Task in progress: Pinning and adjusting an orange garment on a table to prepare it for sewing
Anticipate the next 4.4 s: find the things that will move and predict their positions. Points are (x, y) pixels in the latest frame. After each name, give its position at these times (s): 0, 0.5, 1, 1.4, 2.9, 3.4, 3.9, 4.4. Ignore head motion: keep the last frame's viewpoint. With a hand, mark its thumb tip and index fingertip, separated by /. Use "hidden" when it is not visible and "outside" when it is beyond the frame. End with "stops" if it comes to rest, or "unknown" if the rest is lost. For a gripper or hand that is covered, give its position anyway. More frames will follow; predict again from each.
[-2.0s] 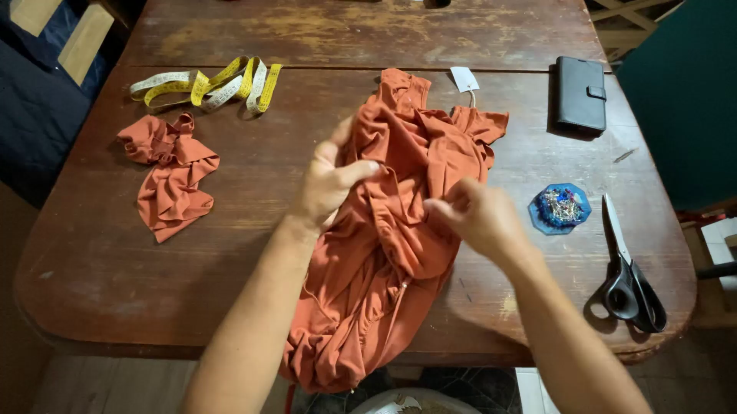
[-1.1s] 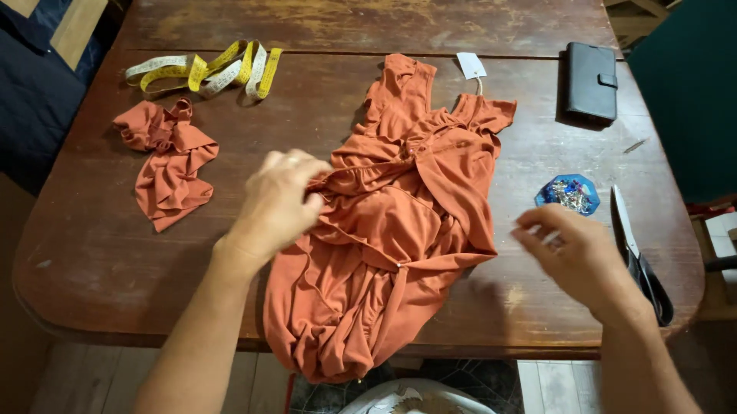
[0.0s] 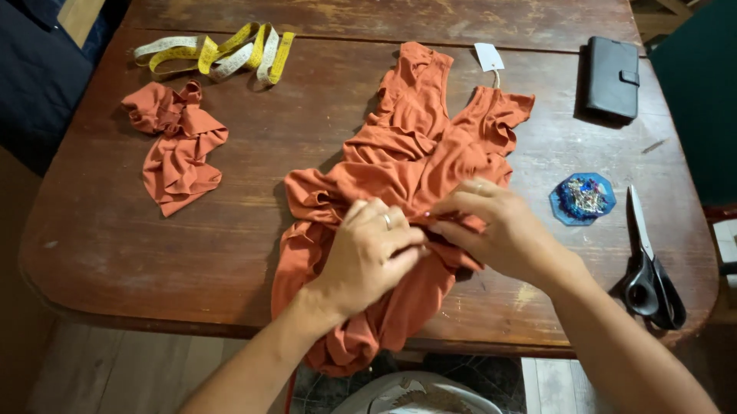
orange sleeveless garment with tag: (391, 195) (402, 185) (411, 184) (410, 184) (409, 185) (411, 184) (413, 186) (419, 194)
left hand: (421, 246)/(422, 245) (429, 242)/(424, 238) (442, 237)/(433, 240) (429, 232)/(425, 235) (427, 231)/(417, 233) (428, 231)/(421, 232) (441, 240)/(435, 242) (449, 248)/(442, 250)
right hand: (431, 227)/(428, 213) (482, 231)/(473, 211) (443, 279)/(453, 249) (468, 284)/(486, 249) (530, 262)/(532, 251) (521, 283)/(537, 269) (512, 293)/(528, 294) (504, 319)/(527, 326)

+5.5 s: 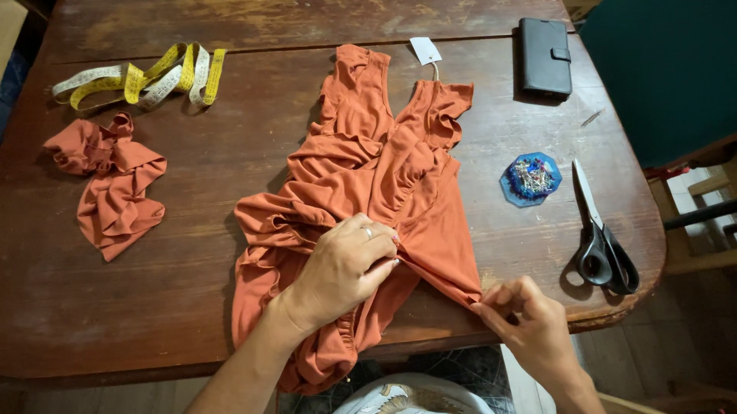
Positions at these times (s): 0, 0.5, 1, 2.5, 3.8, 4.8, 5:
orange sleeveless garment with tag: (363, 205) (362, 205) (363, 203) (354, 206) (350, 216) stops
left hand: (396, 257)/(388, 258) (391, 253)/(385, 256) (385, 251)/(380, 257) (385, 253)/(375, 253) (234, 223)/(247, 209) (219, 261)/(223, 256) (218, 261)/(223, 257)
right hand: (477, 311)/(505, 309) (498, 304)/(489, 291) (489, 306)/(482, 299) (463, 316)/(459, 301) (512, 294)/(523, 290) stops

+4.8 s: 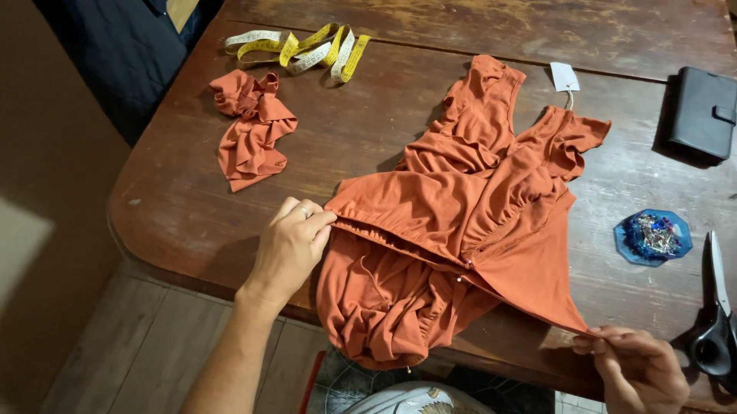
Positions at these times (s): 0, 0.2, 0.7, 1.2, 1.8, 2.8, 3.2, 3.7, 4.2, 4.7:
orange sleeveless garment with tag: (451, 219) (452, 219) (452, 218) (451, 219) (470, 223) (479, 226) (482, 197) (467, 217) (455, 207) (476, 228)
left hand: (327, 222)/(332, 218) (329, 221)/(334, 219) (331, 215)/(334, 210) (328, 211)/(336, 201) (358, 183)/(362, 173) (479, 121)/(495, 113) (472, 244)/(486, 260) (487, 281)/(493, 286) (580, 189)/(596, 197) (558, 146)/(586, 108)
right hand: (598, 346)/(615, 345) (599, 346)/(617, 345) (596, 347)/(611, 343) (590, 347)/(605, 343) (571, 350)/(597, 335) (583, 347)/(596, 338) (601, 341)/(609, 334) (599, 340)/(609, 335) (598, 326)/(605, 319) (598, 291)/(604, 278)

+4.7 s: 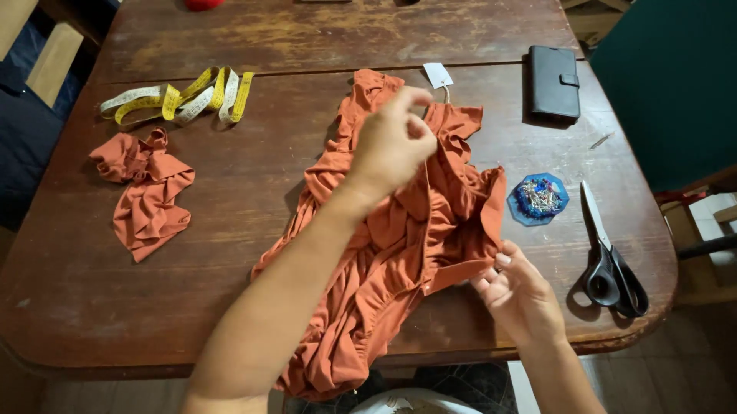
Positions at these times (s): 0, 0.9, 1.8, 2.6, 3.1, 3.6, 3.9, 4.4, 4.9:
orange sleeveless garment with tag: (386, 230) (369, 218) stops
left hand: (423, 142)/(436, 103) (463, 245)/(463, 223) (449, 237)/(449, 215) (459, 239)/(466, 230) (454, 236)/(464, 227) (451, 229)/(458, 214) (453, 231)/(457, 210) (451, 236)/(462, 219) (459, 249)/(460, 234)
right hand: (499, 259)/(502, 246) (486, 251)/(496, 244) (476, 246)/(491, 237) (477, 245)/(494, 235) (486, 248)/(489, 226) (472, 279)/(484, 224) (466, 290)/(479, 229) (470, 297)/(479, 238) (464, 253)/(460, 233)

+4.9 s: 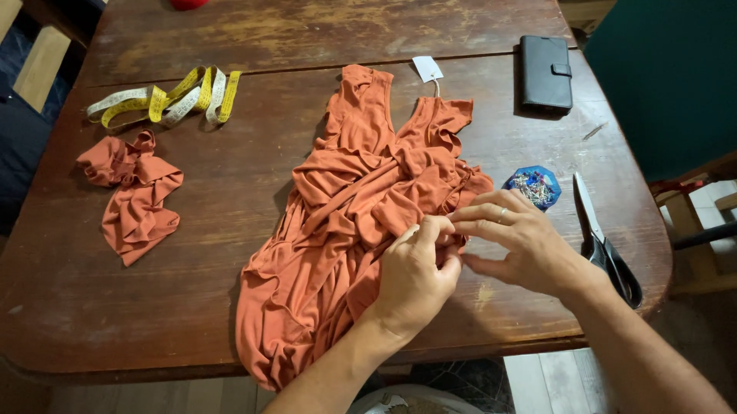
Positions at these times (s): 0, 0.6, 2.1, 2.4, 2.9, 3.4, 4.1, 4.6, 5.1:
orange sleeveless garment with tag: (357, 221) (355, 219) (346, 217) (326, 223) (346, 219) stops
left hand: (452, 249)/(452, 234) (445, 250)/(444, 230) (181, 268)/(179, 253) outside (362, 312)/(365, 276) (377, 322)/(364, 328) (398, 324)/(389, 312) (402, 318)/(399, 305) (401, 322)/(400, 316)
right hand: (457, 253)/(451, 233) (449, 240)/(452, 237) (558, 110)/(556, 98) (524, 241)/(504, 224) (417, 300)/(416, 298) (413, 319)/(415, 315) (406, 320)/(408, 310) (408, 317)/(409, 305) (404, 319)/(408, 311)

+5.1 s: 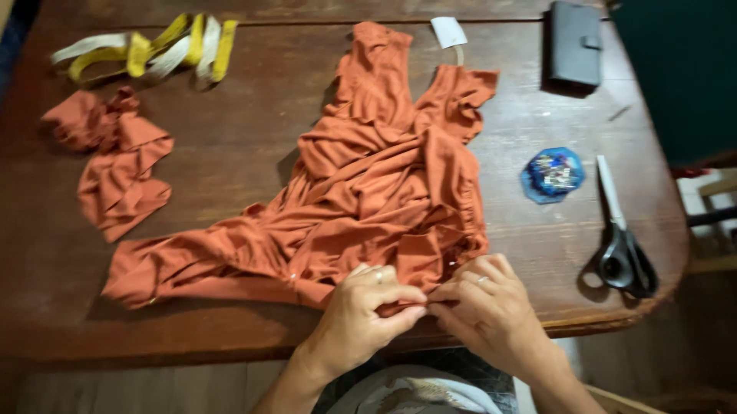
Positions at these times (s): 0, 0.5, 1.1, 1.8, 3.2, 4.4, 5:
sewing pin: hidden hidden (559, 171) (553, 223) (420, 284) (412, 296) (411, 292)
left hand: (424, 309)/(424, 304) (423, 307)/(421, 305) (423, 303)/(423, 298) (423, 300)/(424, 296) (415, 301)/(418, 289) (413, 295)/(416, 291) (413, 291)/(414, 287)
right hand: (428, 307)/(432, 299) (574, 177)/(571, 176) (563, 169)/(564, 172) (566, 216)/(569, 195) (427, 296)/(431, 289) (428, 334)/(408, 314) (418, 331)/(402, 307)

